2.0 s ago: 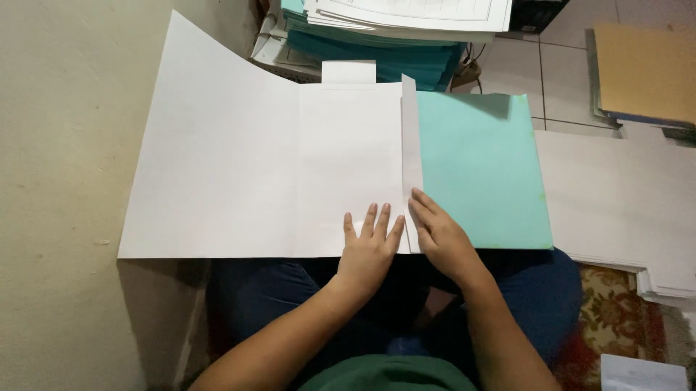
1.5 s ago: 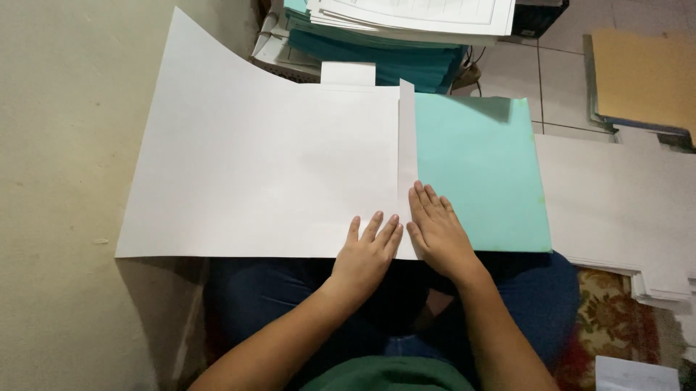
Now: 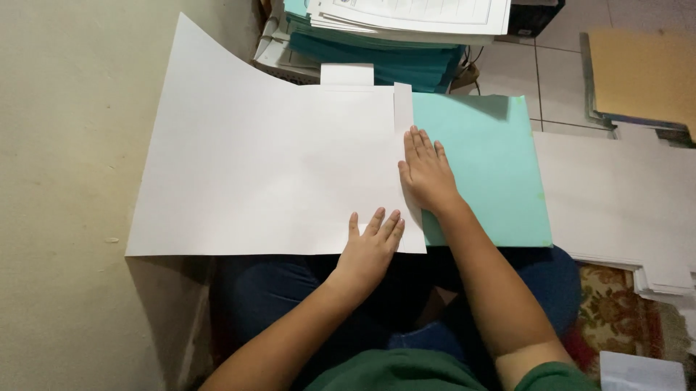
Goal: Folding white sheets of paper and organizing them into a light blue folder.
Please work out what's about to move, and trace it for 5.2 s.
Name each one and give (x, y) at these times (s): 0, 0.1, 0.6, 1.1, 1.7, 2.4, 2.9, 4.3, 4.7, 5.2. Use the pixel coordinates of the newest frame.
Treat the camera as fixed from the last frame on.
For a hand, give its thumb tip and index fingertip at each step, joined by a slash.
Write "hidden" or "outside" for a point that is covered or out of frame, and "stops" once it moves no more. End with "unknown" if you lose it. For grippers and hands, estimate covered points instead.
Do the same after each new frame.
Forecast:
right hand: (401, 161)/(407, 136) (403, 171)/(408, 144) (403, 168)/(411, 142) (404, 175)/(411, 149) (403, 174)/(411, 148) (403, 136)/(412, 114) (402, 150)/(411, 127) (400, 136)/(410, 114) (401, 142)/(410, 118) (403, 161)/(411, 137)

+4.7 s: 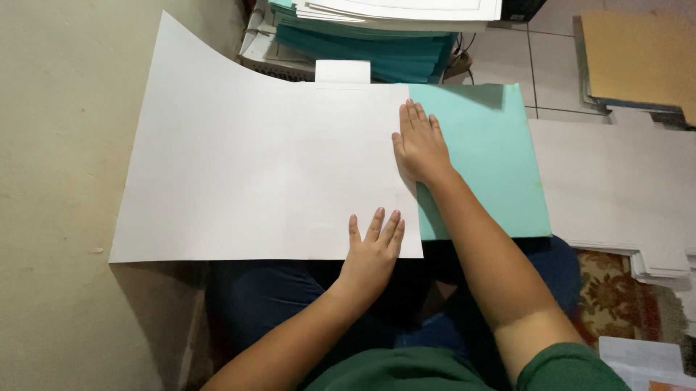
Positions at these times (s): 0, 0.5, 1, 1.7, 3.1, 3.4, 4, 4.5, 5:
white paper folder with printed cover: (280, 169) (279, 168) (280, 172) (419, 215) (409, 174) (406, 179) stops
left hand: (387, 249)/(402, 223) (387, 248)/(401, 222) (387, 250)/(402, 224) (424, 338)/(458, 335) (408, 173)/(383, 140) (404, 164)/(393, 136) (409, 167)/(396, 134) (405, 166)/(396, 134) (413, 165)/(398, 134)
right hand: (395, 133)/(404, 109) (397, 153)/(405, 127) (395, 123)/(402, 100) (503, 155)/(496, 144) (427, 163)/(439, 144) (435, 140)/(441, 117) (455, 157)/(478, 134) (443, 142)/(465, 121) (451, 150)/(472, 125)

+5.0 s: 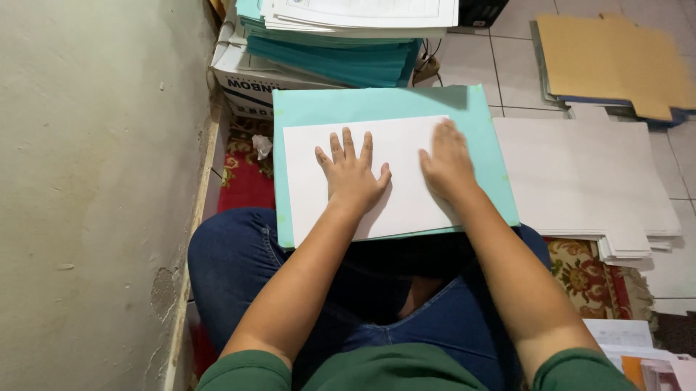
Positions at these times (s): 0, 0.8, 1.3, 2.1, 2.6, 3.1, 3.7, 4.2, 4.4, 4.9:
left hand: (383, 165)/(367, 137) (347, 195)/(312, 170) (369, 153)/(343, 128) (341, 187)/(301, 165) (337, 169)/(294, 149) (336, 170)/(294, 148) (340, 170)/(295, 147) (332, 154)/(298, 131) (324, 153)/(285, 134) (333, 153)/(306, 130)
right hand: (420, 149)/(438, 125) (431, 179)/(447, 155) (370, 154)/(376, 127) (436, 183)/(453, 159) (441, 183)/(457, 160) (437, 169)/(453, 147) (413, 161)/(444, 138) (398, 138)/(418, 116) (409, 137)/(425, 116) (396, 136)/(413, 114)

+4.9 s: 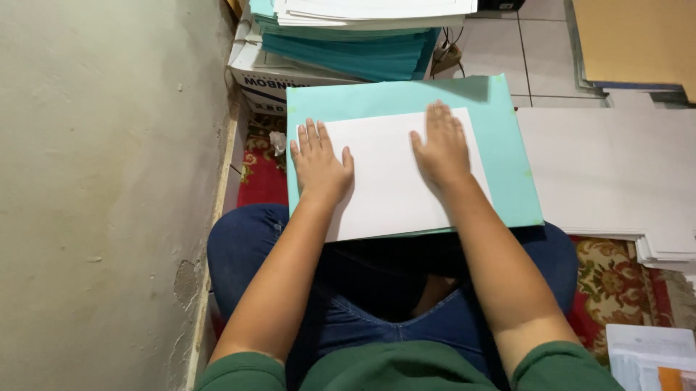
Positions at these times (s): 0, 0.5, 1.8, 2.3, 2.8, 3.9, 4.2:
left hand: (346, 150)/(321, 127) (366, 204)/(338, 174) (340, 188)/(311, 162) (338, 189)/(310, 163) (339, 188)/(310, 162) (360, 159)/(346, 132) (361, 158)/(336, 133)
right hand: (412, 132)/(430, 109) (433, 185)/(454, 156) (443, 152)/(465, 130) unknown

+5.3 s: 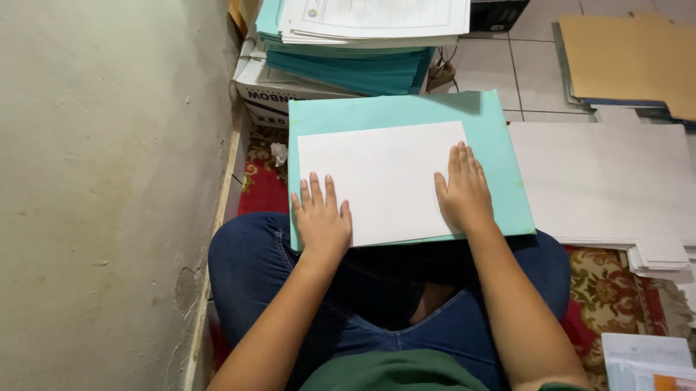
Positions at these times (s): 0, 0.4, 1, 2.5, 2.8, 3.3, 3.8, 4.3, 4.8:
left hand: (346, 204)/(327, 177) (369, 177)/(353, 154) (332, 177)/(311, 155) (373, 153)/(364, 129) (336, 155)/(315, 134) (383, 154)/(378, 133) (337, 216)/(314, 190) (377, 186)/(369, 160) (351, 160)/(334, 138)
right hand: (435, 174)/(454, 151) (416, 169)/(427, 145) (430, 148)/(456, 128) (376, 150)/(373, 128) (410, 139)/(420, 119) (384, 148)/(385, 127) (448, 181)/(465, 158) (392, 189)/(416, 165) (457, 177)/(473, 161)

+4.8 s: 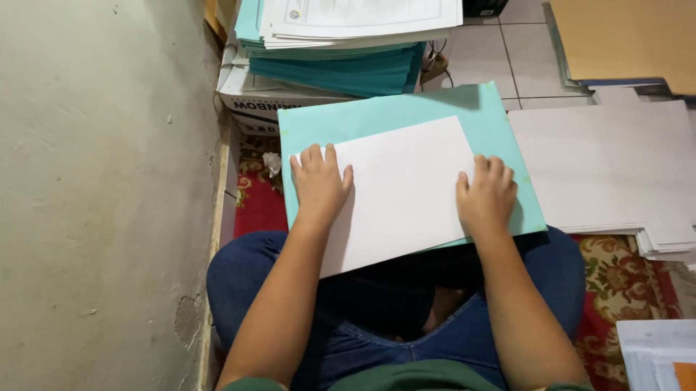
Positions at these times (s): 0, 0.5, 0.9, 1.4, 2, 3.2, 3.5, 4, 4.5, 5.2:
white paper folder with printed cover: (389, 195) (389, 201) (409, 98) (392, 156) (351, 127) (360, 24) stops
left hand: (348, 169)/(329, 148) (405, 267)/(424, 220) (361, 205)/(378, 191) (335, 178)/(342, 173) (385, 183)/(372, 167) (382, 183)/(387, 176) (387, 188)/(389, 179) (470, 190)/(480, 175) (486, 180)/(496, 172) (485, 178)/(495, 171)
right hand: (461, 178)/(476, 161) (484, 201)/(484, 184) (467, 221)/(441, 210) (467, 216)/(443, 176) (440, 184)/(445, 167) (385, 67)/(382, 81) (432, 180)/(429, 181) (463, 219)/(466, 216) (558, 203)/(558, 198) (535, 219)/(557, 201)

